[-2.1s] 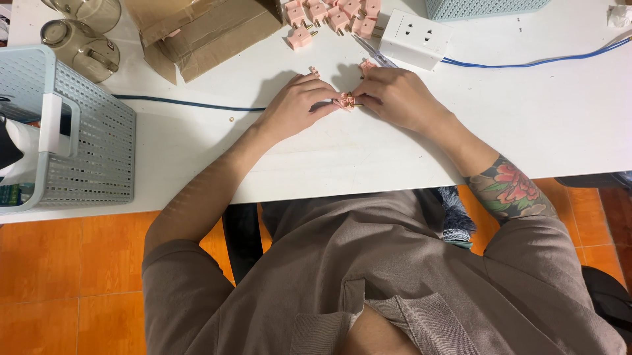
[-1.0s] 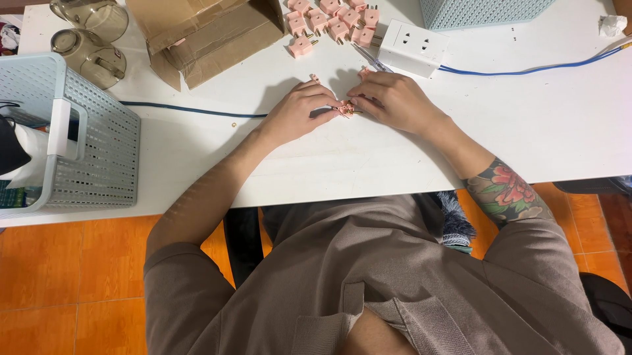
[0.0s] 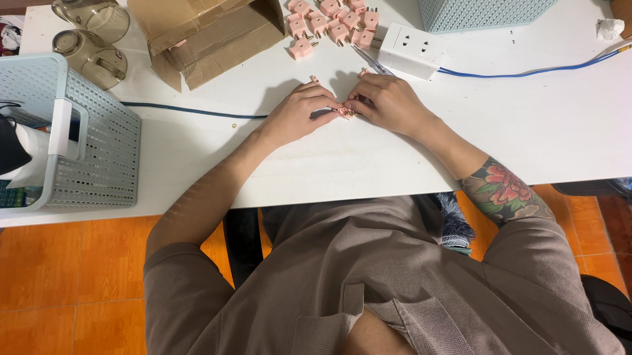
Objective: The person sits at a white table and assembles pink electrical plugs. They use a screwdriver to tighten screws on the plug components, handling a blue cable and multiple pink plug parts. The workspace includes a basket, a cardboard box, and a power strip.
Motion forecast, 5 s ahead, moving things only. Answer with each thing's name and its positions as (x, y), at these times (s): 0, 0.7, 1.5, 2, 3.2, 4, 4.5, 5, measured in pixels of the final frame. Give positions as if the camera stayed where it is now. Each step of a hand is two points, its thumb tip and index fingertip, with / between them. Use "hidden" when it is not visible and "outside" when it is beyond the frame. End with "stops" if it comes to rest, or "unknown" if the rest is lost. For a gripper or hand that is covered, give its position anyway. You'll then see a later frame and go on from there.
clear-handled screwdriver: (373, 63) (373, 63) (373, 63) (373, 63) (396, 40) (369, 78) (362, 74) (360, 80)
right hand: (347, 104)/(353, 98) (348, 105)/(353, 99) (347, 103)/(355, 99) (348, 104)/(356, 100) (396, 44)/(401, 36) (372, 79)/(361, 54) (363, 72)/(357, 52) (355, 76)/(353, 57)

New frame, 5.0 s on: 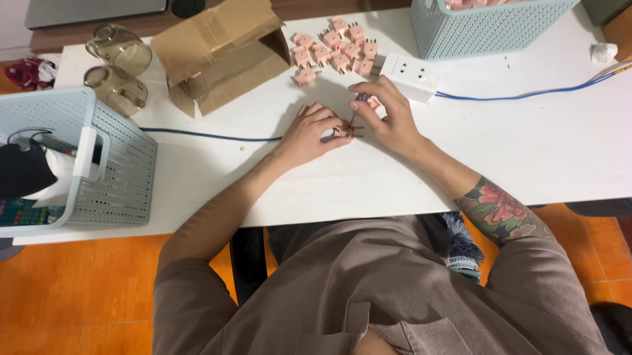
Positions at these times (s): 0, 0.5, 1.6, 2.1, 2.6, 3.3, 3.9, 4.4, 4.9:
clear-handled screwdriver: (358, 106) (357, 107) (361, 107) (385, 83) (375, 92) (371, 88) stops
dark blue cable: (210, 136) (212, 138) (217, 145) (210, 139) (203, 138) (210, 139) (207, 147) stops
left hand: (351, 144)/(343, 128) (352, 143)/(341, 129) (353, 143)/(347, 131) (347, 146)/(344, 110) (319, 110)/(321, 101) (346, 140)/(342, 135) (345, 141)/(343, 138) (345, 134)/(347, 135) (344, 131)/(347, 130)
right hand: (354, 101)/(351, 84) (358, 102)/(351, 86) (362, 96)/(359, 86) (381, 83)/(395, 72) (389, 101)/(386, 93) (355, 138)/(361, 132) (363, 137)/(361, 128) (360, 133)/(360, 126) (360, 124)/(357, 121)

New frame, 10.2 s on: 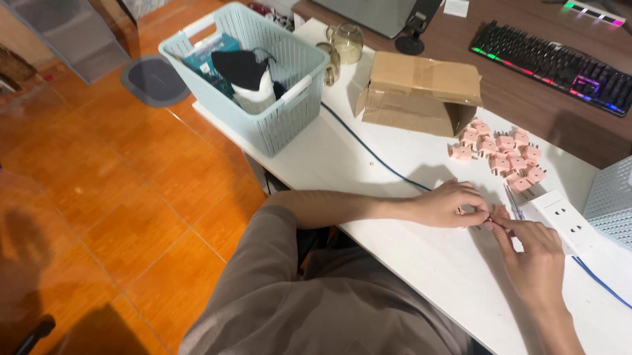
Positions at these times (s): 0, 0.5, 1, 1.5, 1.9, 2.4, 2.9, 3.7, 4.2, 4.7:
open pink plug body: (479, 221) (474, 221) (465, 222) stops

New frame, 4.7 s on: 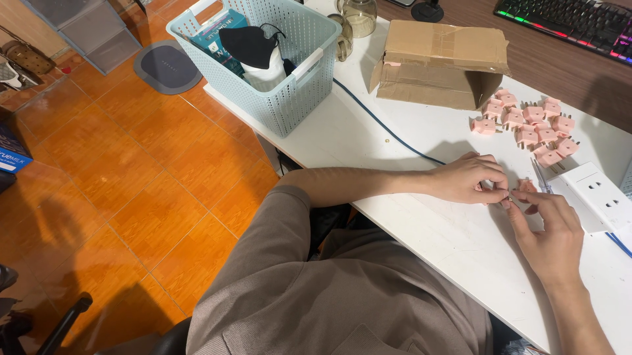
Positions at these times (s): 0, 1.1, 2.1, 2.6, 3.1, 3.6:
dark blue cable: (383, 126) (384, 128) (385, 125) (385, 113) (383, 115) (374, 118)
left hand: (505, 194)/(496, 199) (508, 192)/(498, 200) (510, 191)/(505, 196) (494, 199)/(500, 191) (485, 202)/(489, 197) (488, 197)/(485, 199)
right hand: (508, 204)/(517, 195) (515, 203)/(520, 199) (514, 201)/(520, 196) (521, 198)/(528, 198) (527, 198)/(534, 198) (522, 207)/(524, 203)

